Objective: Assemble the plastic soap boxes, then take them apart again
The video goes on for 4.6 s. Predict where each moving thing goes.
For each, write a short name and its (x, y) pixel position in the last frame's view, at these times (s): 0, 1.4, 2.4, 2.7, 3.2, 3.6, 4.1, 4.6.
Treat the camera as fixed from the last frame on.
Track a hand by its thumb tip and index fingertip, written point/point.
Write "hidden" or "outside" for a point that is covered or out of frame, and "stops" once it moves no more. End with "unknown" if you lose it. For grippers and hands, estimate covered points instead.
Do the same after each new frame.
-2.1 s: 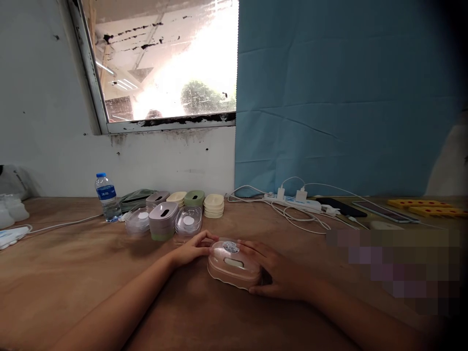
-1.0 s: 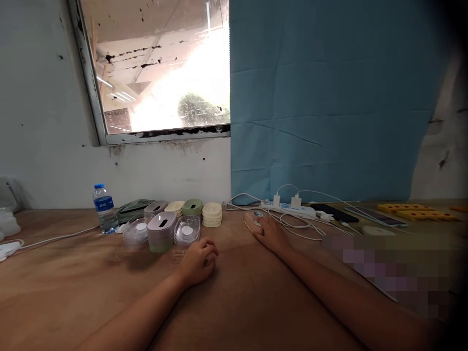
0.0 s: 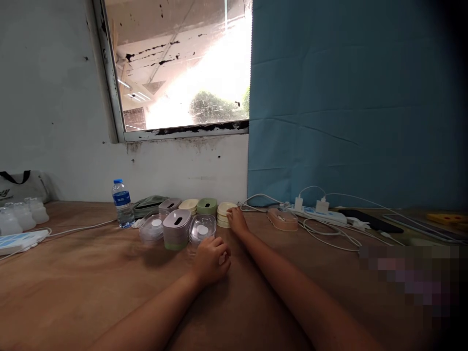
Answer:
green slotted soap tray: (207, 206) (260, 231) (272, 280) (269, 280) (270, 279) (272, 280) stops
cream soap box base: (226, 209) (272, 284) (276, 302) stops
clear lid with round sticker: (203, 228) (203, 228) (203, 228) (206, 228) (205, 231) (245, 249) (264, 258) (272, 270)
left hand: (226, 258)/(230, 258) (244, 246)/(247, 236) (247, 283)/(258, 274) (208, 240)/(214, 229) (209, 226)/(204, 220) (227, 240)/(218, 234) (235, 250)/(235, 245) (249, 290)/(250, 258)
right hand: (225, 211)/(226, 207) (302, 281)/(296, 245) (309, 322)/(274, 272) (309, 321)/(275, 274) (301, 307)/(276, 260) (290, 294)/(285, 253) (289, 291)/(275, 252) (299, 310)/(278, 260)

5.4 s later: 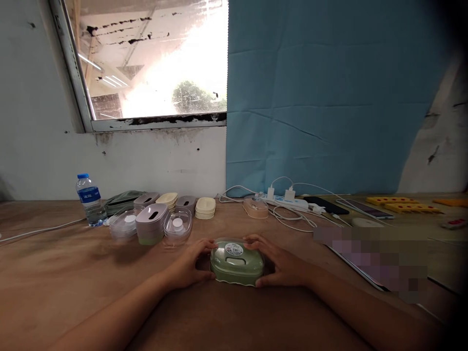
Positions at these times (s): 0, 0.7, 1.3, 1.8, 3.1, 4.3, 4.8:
green slotted soap tray: (238, 265) (237, 265) (240, 259) (253, 198) (257, 200) stops
clear lid with round sticker: (237, 256) (236, 256) (239, 251) (253, 194) (257, 196) stops
cream soap box base: (205, 204) (205, 204) (205, 204) (205, 204) (221, 216) (241, 263) (241, 263)
grey slotted soap tray: (186, 203) (186, 203) (186, 203) (186, 203) (186, 203) (215, 190) (238, 251)
left hand: (213, 280)/(220, 252) (214, 280)/(220, 251) (211, 271)/(216, 244) (203, 255)/(207, 245) (186, 234)/(190, 230) (211, 204)/(212, 203) (225, 263)/(233, 255)
right hand: (261, 287)/(244, 248) (260, 287)/(244, 248) (260, 276)/(249, 243) (253, 198)/(260, 191) (218, 228)/(221, 225) (272, 247)/(263, 228) (263, 272)/(248, 242)

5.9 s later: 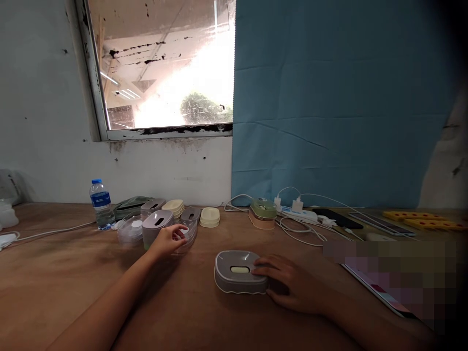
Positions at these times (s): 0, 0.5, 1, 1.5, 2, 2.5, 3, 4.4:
grey slotted soap tray: (241, 271) (241, 271) (241, 272) (242, 272) (241, 275) (240, 274) (232, 236) (241, 217)
clear lid with round sticker: (184, 234) (198, 223) (234, 249) (242, 261) (241, 266) (240, 265) (233, 231) (241, 212)
cream soap box base: (210, 214) (210, 214) (210, 214) (210, 214) (210, 214) (210, 214) (210, 214) (241, 269)
left hand: (186, 239)/(189, 231) (180, 218)/(177, 213) (207, 236)/(207, 234) (223, 281)/(224, 248) (218, 294)/(225, 249) (218, 292)/(225, 248) (210, 263)/(215, 247) (203, 217)/(200, 214)
right hand: (273, 290)/(253, 274) (270, 282)/(256, 251) (247, 271)/(243, 238) (250, 278)/(244, 250) (262, 299)/(245, 255) (260, 298)/(242, 259) (235, 244)/(236, 228) (269, 277)/(259, 275)

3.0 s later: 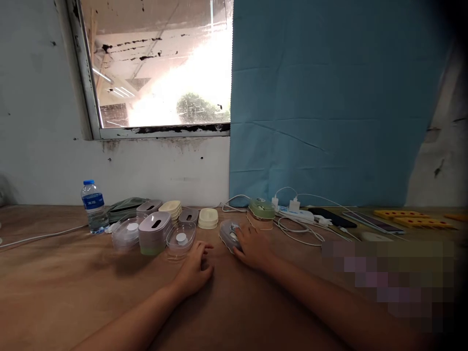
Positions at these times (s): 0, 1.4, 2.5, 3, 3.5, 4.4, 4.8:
grey slotted soap tray: (232, 237) (240, 217) stops
clear lid with round sticker: (233, 232) (240, 212) stops
cream soap box base: (208, 215) (243, 271) (256, 298) (256, 302) (257, 308) (241, 298) (243, 297)
grey slotted soap tray: (189, 214) (189, 214) (243, 260) (247, 273) (251, 283) (240, 277) (243, 275)
left hand: (210, 265)/(216, 249) (201, 218)/(199, 214) (224, 287)/(236, 284) (232, 293)/(240, 289) (235, 315)/(247, 302) (187, 246)/(192, 238) (182, 246)/(188, 241)
right hand: (235, 245)/(235, 228) (271, 278)/(261, 277) (269, 278)/(260, 250) (273, 311)/(252, 273) (278, 310)/(261, 289) (274, 303)/(256, 285) (279, 298)/(260, 283)

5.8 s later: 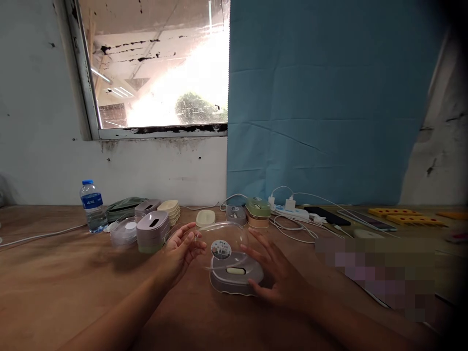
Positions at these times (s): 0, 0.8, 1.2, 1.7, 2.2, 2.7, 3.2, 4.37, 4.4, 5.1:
grey slotted soap tray: (236, 273) (237, 272) (233, 274) (234, 276) (235, 275) (235, 275) (230, 212) (237, 207) stops
clear lid with round sticker: (222, 247) (236, 261) (232, 264) (233, 267) (234, 266) (235, 266) (230, 207) (237, 203) stops
cream soap box base: (205, 217) (205, 217) (205, 217) (205, 217) (205, 217) (205, 217) (205, 217) (205, 220) (206, 219) (225, 259)
left hand: (194, 232)/(194, 224) (215, 267)/(217, 250) (214, 294)/(219, 256) (212, 294)/(215, 260) (212, 292)/(218, 258) (213, 291)/(222, 252) (198, 252)/(203, 236) (180, 244)/(181, 239) (180, 244)/(181, 239) (182, 251)/(186, 243)
right hand: (254, 277)/(241, 247) (253, 286)/(244, 257) (249, 287)/(237, 257) (256, 306)/(237, 257) (259, 304)/(238, 258) (257, 305)/(238, 259) (231, 227)/(232, 206) (203, 229)/(202, 224) (204, 230)/(203, 225) (252, 277)/(242, 274)

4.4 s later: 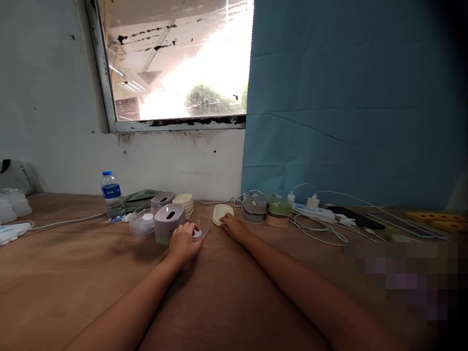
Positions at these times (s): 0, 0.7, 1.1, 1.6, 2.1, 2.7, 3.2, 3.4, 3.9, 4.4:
cream soap box base: (222, 214) (250, 257) (251, 279) (254, 282) (258, 281) (261, 289) (262, 300) (263, 303) stops
mauve-grey slotted soap tray: (169, 214) (169, 214) (169, 214) (169, 214) (172, 214) (254, 250) (257, 274) (257, 277) (258, 281) (256, 280)
left hand: (198, 238)/(198, 233) (199, 245)/(202, 237) (199, 242)/(201, 244) (206, 243)/(206, 244) (180, 221)/(176, 216) (236, 267)/(242, 257) (243, 299)/(248, 283) (243, 301)/(248, 285) (245, 318)/(249, 293) (201, 245)/(204, 243)
right hand: (219, 225)/(219, 220) (278, 278)/(266, 274) (286, 290)/(269, 283) (289, 294)/(273, 287) (286, 302)/(270, 281) (285, 290)/(273, 254) (290, 307)/(260, 276) (292, 309)/(262, 279) (298, 319)/(263, 283) (296, 320)/(263, 284)

